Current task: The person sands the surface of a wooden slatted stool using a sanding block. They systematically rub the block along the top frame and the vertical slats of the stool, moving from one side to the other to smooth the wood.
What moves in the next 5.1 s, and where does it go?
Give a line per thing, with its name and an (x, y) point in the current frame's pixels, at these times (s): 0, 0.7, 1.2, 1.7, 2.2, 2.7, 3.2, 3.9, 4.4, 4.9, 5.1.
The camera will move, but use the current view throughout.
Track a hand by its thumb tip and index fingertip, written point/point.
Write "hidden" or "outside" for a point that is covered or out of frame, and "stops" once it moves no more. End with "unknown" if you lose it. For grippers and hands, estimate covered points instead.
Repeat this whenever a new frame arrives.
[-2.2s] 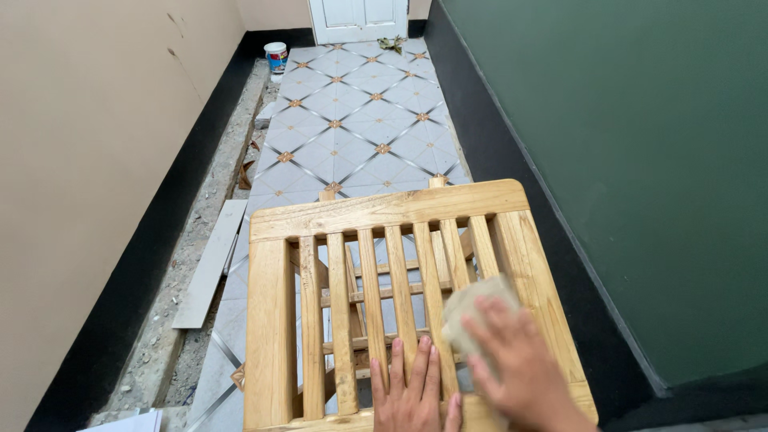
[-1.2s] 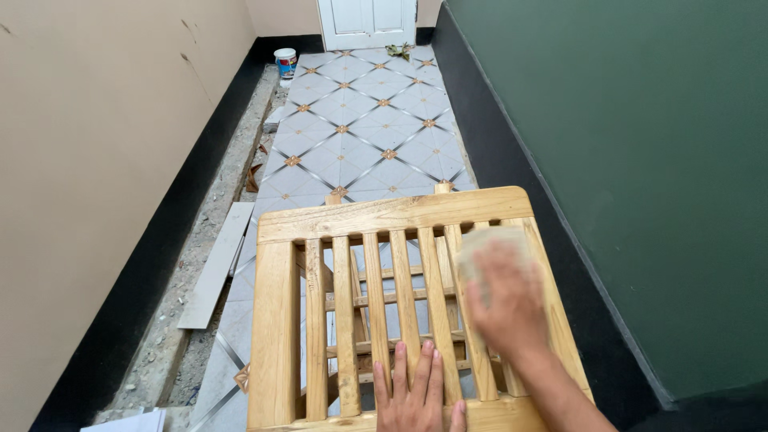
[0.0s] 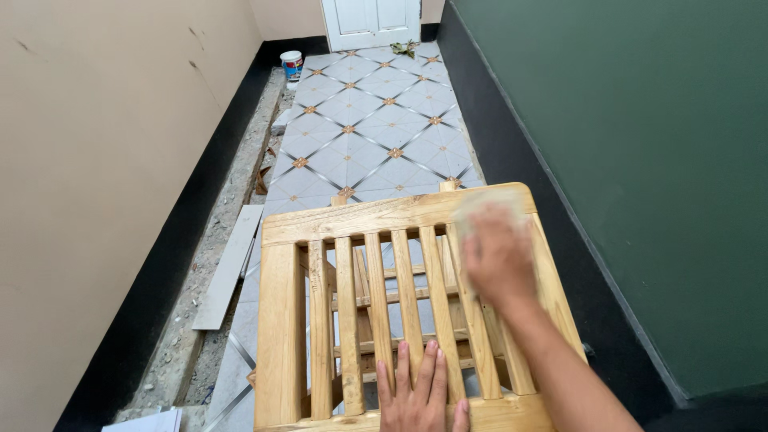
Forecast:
folded beige sanding pad: (492, 233) (514, 211) (496, 194) (425, 203) (375, 227) (369, 370) (388, 380) (486, 338) (537, 342) (503, 358) (546, 348)
left hand: (459, 401)/(435, 355) (459, 396)/(435, 356) (460, 398)/(437, 356) (458, 396)/(436, 356) (447, 397)/(428, 367) (294, 359)/(274, 338) (298, 352)/(264, 330) (292, 357)/(256, 332) stops
right hand: (469, 241)/(471, 218) (485, 219)/(489, 190) (455, 199)/(465, 172) (393, 219)/(400, 192) (349, 255)/(348, 222) (348, 418)/(335, 374) (378, 412)/(366, 382) (469, 382)/(467, 341) (506, 370)/(506, 327) (497, 399)/(495, 353) (525, 386)/(522, 339)

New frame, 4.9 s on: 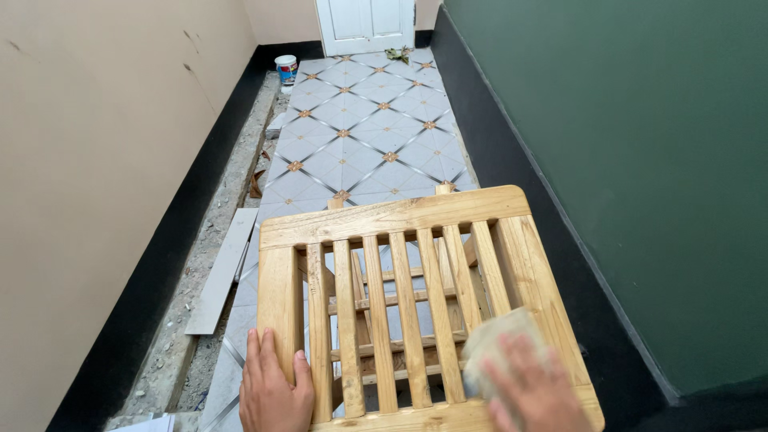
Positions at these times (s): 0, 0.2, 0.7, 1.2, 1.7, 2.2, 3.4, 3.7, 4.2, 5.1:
folded beige sanding pad: (506, 354) (549, 345) (552, 342) (546, 338) (494, 336) (465, 360) (531, 351) (549, 346) (534, 334) (528, 307)
left hand: (298, 356)/(263, 330) (300, 356)/(261, 330) (314, 356)/(264, 329) (308, 355)/(264, 329) (298, 356)/(264, 329) (296, 355)/(264, 329) (300, 357)/(265, 328) (298, 358)/(265, 329) (297, 358)/(262, 329) (303, 364)/(266, 330)
right hand: (501, 395)/(499, 350) (528, 383)/(525, 336) (521, 362)/(526, 320) (513, 360)/(519, 319) (487, 375)/(482, 330) (459, 394)/(455, 352) (515, 382)/(518, 339) (524, 370)/(527, 323) (513, 357)/(524, 310) (508, 327)/(520, 280)

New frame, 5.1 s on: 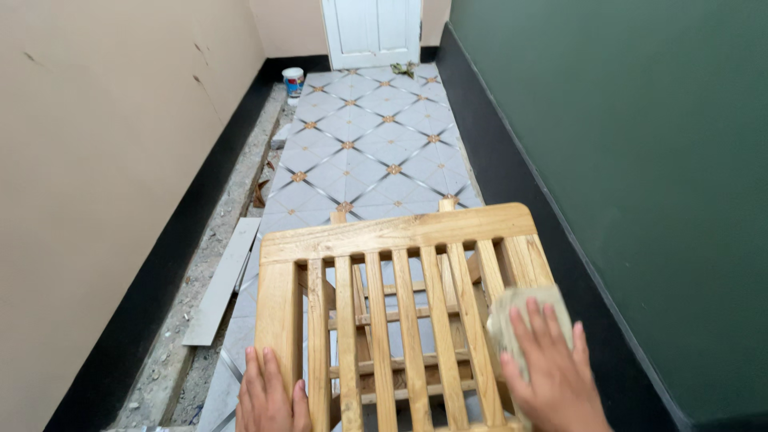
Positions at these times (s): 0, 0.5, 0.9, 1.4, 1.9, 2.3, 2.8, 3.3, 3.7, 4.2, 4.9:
folded beige sanding pad: (529, 334) (495, 308) (508, 280) (517, 250) (510, 223) (378, 264) (429, 426) (484, 333) (396, 422) (545, 375) outside
left hand: (300, 387)/(264, 351) (296, 389)/(262, 351) (299, 391)/(267, 354) (300, 389)/(273, 351) (301, 390)/(284, 353) (284, 386)/(274, 356) (282, 383)/(274, 358) (288, 387)/(274, 360) (286, 385)/(273, 360) (292, 386)/(276, 361) (282, 383)/(272, 361)
right hand: (508, 354)/(521, 306) (483, 331)/(488, 282) (482, 306)/(487, 261) (483, 261)/(492, 226) (478, 227)/(487, 197) (352, 294)/(353, 250) outside (462, 366)/(466, 314) outside/(368, 421) (524, 406)/(526, 356) outside

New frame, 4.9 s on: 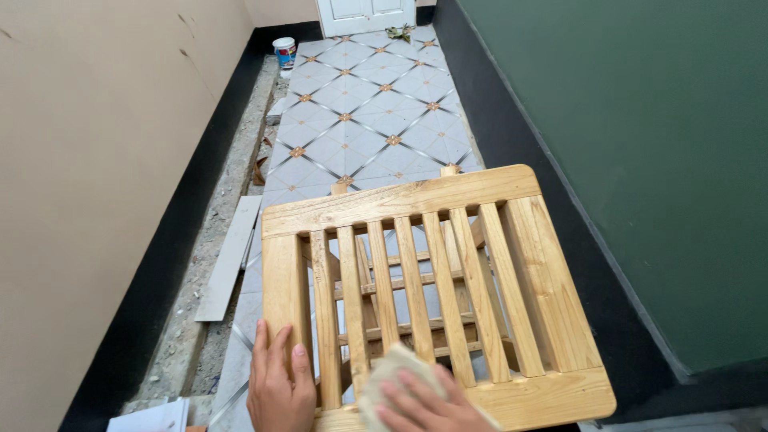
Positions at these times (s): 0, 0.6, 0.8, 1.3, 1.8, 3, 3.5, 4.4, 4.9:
folded beige sanding pad: (408, 392) (534, 276) (514, 250) (427, 314) (531, 216) (481, 188) (274, 260) (326, 414) (356, 308)
left hand: (297, 347)/(286, 327) (304, 348)/(288, 326) (306, 347)/(289, 325) (304, 347)/(287, 326) (310, 347)/(291, 324) (306, 348)/(286, 324) (257, 366)/(229, 339) (241, 356)/(253, 329) (274, 356)/(280, 345)
right hand: outside/(382, 404) (499, 289)/(506, 246) (480, 270)/(479, 231) (406, 347)/(394, 296) (494, 222)/(515, 182) (443, 206)/(463, 164) (244, 292)/(243, 249) outside/(303, 422) (331, 340)/(332, 287)

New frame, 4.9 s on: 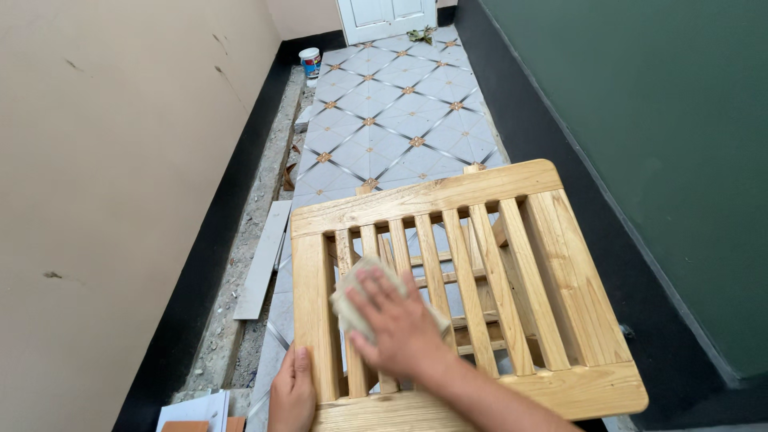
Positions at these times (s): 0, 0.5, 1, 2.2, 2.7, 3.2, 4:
folded beige sanding pad: (378, 302) (565, 262) (499, 344) (594, 365) (473, 317) (391, 371) (431, 256)
left hand: (301, 349)/(307, 339) (319, 359)/(304, 329) (310, 377)/(296, 331) (344, 368)/(335, 344) (318, 377)/(310, 355) (329, 357)/(308, 335) (337, 359)/(313, 334)
right hand: (355, 333)/(354, 282) (534, 283)/(544, 236) (465, 371)/(472, 318) (561, 391)/(568, 337) (441, 344)/(442, 292) (372, 416)/(358, 363) (400, 279)/(407, 234)

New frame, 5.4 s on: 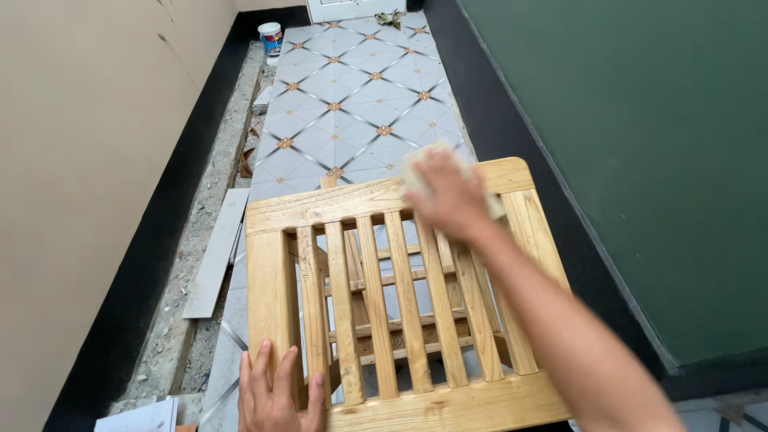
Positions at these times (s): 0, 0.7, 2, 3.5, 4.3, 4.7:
folded beige sanding pad: (439, 182) (508, 224) (557, 344) (381, 355) (447, 298) (499, 357)
left hand: (318, 378)/(291, 352) (331, 380)/(300, 355) (301, 377)/(291, 357) (307, 376)/(292, 356) (322, 385)/(292, 356) (316, 382)/(292, 356)
right hand: (407, 196)/(416, 165) (474, 242)/(483, 200) (517, 357)/(531, 308) (364, 392)/(362, 341) (414, 325)/(425, 274) (470, 393)/(475, 338)

